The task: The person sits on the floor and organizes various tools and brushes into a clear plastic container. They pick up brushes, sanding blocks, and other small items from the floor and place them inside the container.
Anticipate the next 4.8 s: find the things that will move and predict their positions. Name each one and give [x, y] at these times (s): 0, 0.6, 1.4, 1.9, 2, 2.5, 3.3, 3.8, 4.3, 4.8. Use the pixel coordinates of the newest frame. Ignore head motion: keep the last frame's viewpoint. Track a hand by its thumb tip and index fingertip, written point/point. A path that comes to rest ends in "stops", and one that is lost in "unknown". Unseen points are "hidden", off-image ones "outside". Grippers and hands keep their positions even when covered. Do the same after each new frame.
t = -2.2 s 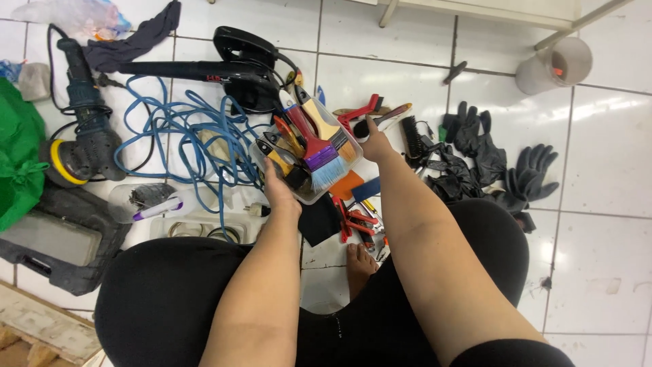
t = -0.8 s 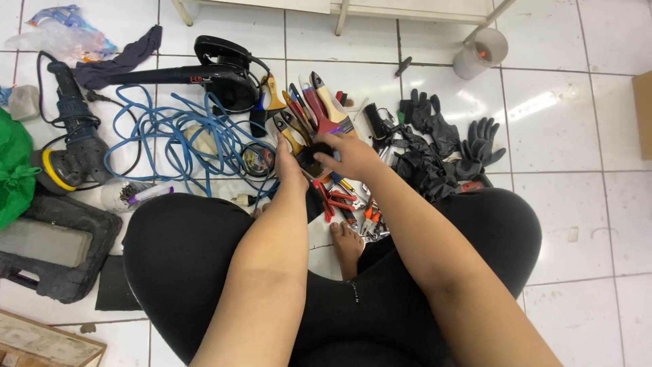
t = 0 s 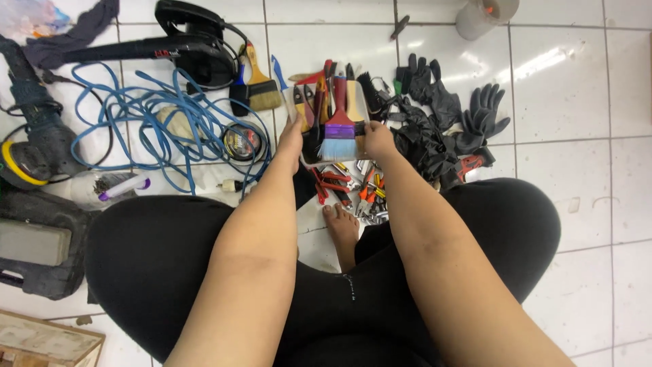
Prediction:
clear plastic container of brushes: [329, 124] [351, 129] [338, 124] [329, 119] [326, 122] [343, 108] [321, 130] [324, 123] stops
orange plastic scraper: [304, 121] [304, 121] [295, 128] [287, 161] [290, 166] [276, 147] [264, 147] [273, 165] stops
dark blue plastic scraper: hidden hidden hidden hidden hidden [323, 155] [303, 176] [295, 168] [290, 165] [290, 165]
black bristle scrub brush: [369, 92] [369, 92] [369, 92] [369, 92] [369, 92] [369, 92] [369, 92] [369, 92] [369, 92] [364, 80]
left hand: [299, 111]/[291, 113] [316, 141]/[320, 134] [293, 132]/[285, 133] [274, 148]/[269, 143] [271, 145]/[268, 131] [312, 164]/[312, 152] [282, 168]/[288, 169] [284, 157]/[279, 148] [294, 107]/[278, 90] [295, 120]/[287, 103]
right hand: [367, 125]/[366, 125] [387, 143]/[387, 143] [370, 145]/[377, 134] [362, 139]/[365, 127] [362, 140]/[362, 128] [382, 131]/[375, 130] [358, 143]/[359, 134] [356, 140]/[357, 135] [369, 119]/[369, 113] [366, 99]/[378, 84]

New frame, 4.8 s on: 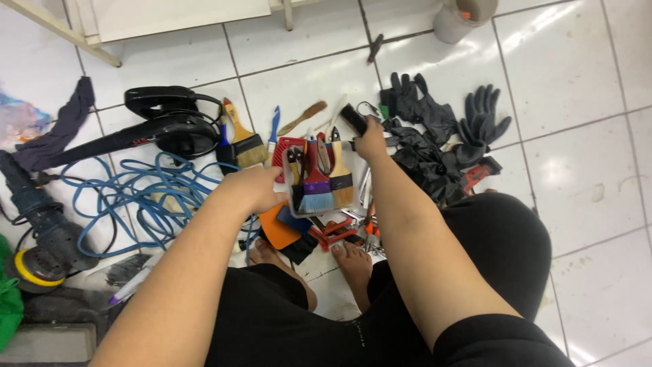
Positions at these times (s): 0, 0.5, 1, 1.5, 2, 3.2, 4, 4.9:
black bristle scrub brush: [354, 120] [350, 127] [352, 129] [348, 136] [359, 137] [357, 144] stops
narrow blue-handled paintbrush: [274, 131] [274, 131] [274, 131] [274, 131] [274, 131] [274, 125] [270, 128] [304, 192]
left hand: [290, 194]/[280, 171] [288, 188]/[278, 168] [297, 202]/[286, 180] [282, 196]/[271, 177] [288, 192]/[275, 172] [243, 192]/[248, 183] [245, 195]/[254, 181] [284, 212]/[271, 179]
right hand: [359, 138]/[369, 119] [359, 145]/[364, 142] [361, 148]/[367, 130] [357, 154]/[363, 144] [358, 155]/[371, 148] [269, 145]/[270, 139] [276, 137]/[277, 124] [312, 192]/[309, 179]

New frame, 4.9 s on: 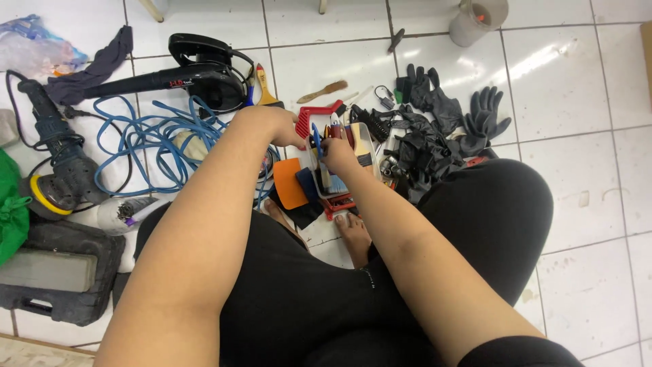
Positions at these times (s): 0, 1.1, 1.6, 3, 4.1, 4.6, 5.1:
blue paintbrush with black bristles: [250, 99] [250, 99] [243, 111] [319, 130] [327, 154] stops
left hand: [308, 148]/[296, 123] [255, 169]/[254, 156] [245, 162]/[248, 149] [280, 171]/[269, 147] [288, 151]/[285, 127] [293, 139]/[287, 133] [281, 133]/[286, 127]
right hand: [324, 159]/[322, 147] [268, 113]/[270, 108] [253, 115]/[262, 108] [329, 134]/[332, 132] [316, 114]/[317, 108] [328, 100]/[321, 92] [329, 92]/[326, 86]

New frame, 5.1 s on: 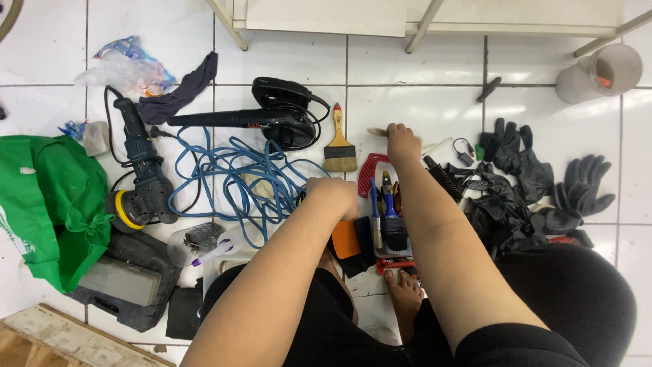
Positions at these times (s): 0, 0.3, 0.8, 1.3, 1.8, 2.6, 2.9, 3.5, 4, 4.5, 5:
small wooden brush: [385, 133] [389, 123] [398, 202] [393, 201] [396, 203] [396, 214] stops
thin white brush: [417, 153] [417, 153] [417, 153] [417, 153] [417, 153] [417, 153] [417, 147] [417, 139] [422, 123] [417, 159] [405, 191]
left hand: [344, 209]/[349, 195] [355, 208]/[346, 194] [363, 226]/[352, 198] [370, 225]/[364, 192] [364, 219]/[357, 185] [348, 201]/[339, 171] [357, 205]/[341, 177] [358, 194]/[343, 174] [352, 199]/[340, 176] [358, 202]/[346, 172] [373, 212]/[362, 178]
right hand: [395, 142]/[392, 134] [388, 131]/[392, 124] [389, 214]/[394, 209] [395, 209]/[398, 204] [368, 221]/[386, 194] [409, 177]/[417, 169] [400, 154]/[408, 147] [392, 146]/[398, 149] [413, 132]/[422, 123] [402, 179]/[419, 162] [409, 217]/[409, 205]

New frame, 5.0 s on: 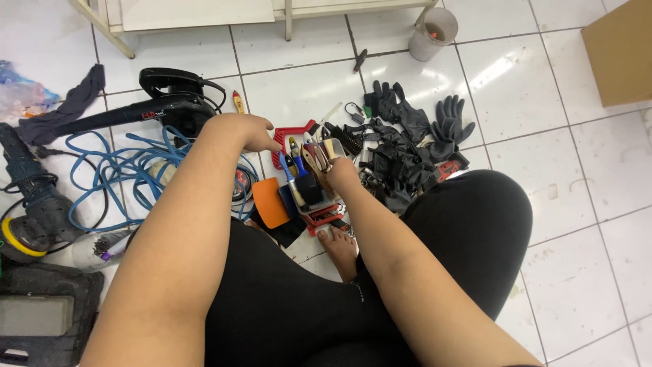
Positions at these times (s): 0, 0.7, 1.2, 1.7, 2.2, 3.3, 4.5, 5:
thin white brush: [322, 153] [324, 154] [320, 154] [328, 166] stops
white toothbrush-style brush: [331, 114] [331, 114] [331, 114] [331, 114] [339, 111] [330, 131] [332, 166] [332, 166]
left hand: [280, 148]/[267, 128] [279, 142]/[267, 123] [277, 142]/[266, 127] [277, 145]/[262, 130] [280, 142]/[268, 129] [281, 147]/[269, 129] [294, 156]/[282, 139] [290, 151]/[276, 136]
right hand: [331, 173]/[329, 164] [323, 171]/[330, 164] [318, 163]/[327, 160] [320, 125]/[327, 126] [324, 124]/[328, 123] [329, 145]/[335, 140] [351, 153]/[348, 152] [352, 158]/[355, 145]

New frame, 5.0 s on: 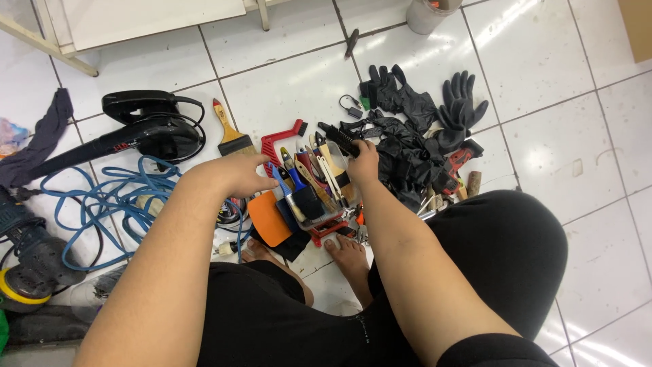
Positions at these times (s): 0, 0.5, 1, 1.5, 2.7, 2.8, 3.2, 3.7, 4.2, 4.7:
black bristle scrub brush: [339, 139] [344, 138] [344, 139] [342, 168] [351, 162] [351, 162] [351, 162] [351, 162] hidden hidden
red angled brush: [271, 141] [271, 141] [271, 141] [271, 141] [271, 141] [271, 141] [276, 145] [272, 148] [265, 112] [282, 113]
left hand: [280, 180]/[264, 158] [278, 178]/[263, 159] [286, 178]/[272, 154] [285, 183]/[271, 158] [224, 175]/[223, 165] [220, 179]/[220, 171] [205, 175]/[211, 168] [206, 175]/[214, 158] [230, 177]/[222, 163] [241, 174]/[227, 158]
right hand: [353, 159]/[354, 144] [348, 160]/[358, 148] [346, 154]/[356, 149] [339, 190]/[354, 175] [287, 160]/[285, 150] [285, 153]/[281, 143] [285, 144]/[276, 131] [284, 143]/[278, 135] [277, 116]/[282, 102] [294, 119]/[298, 104]

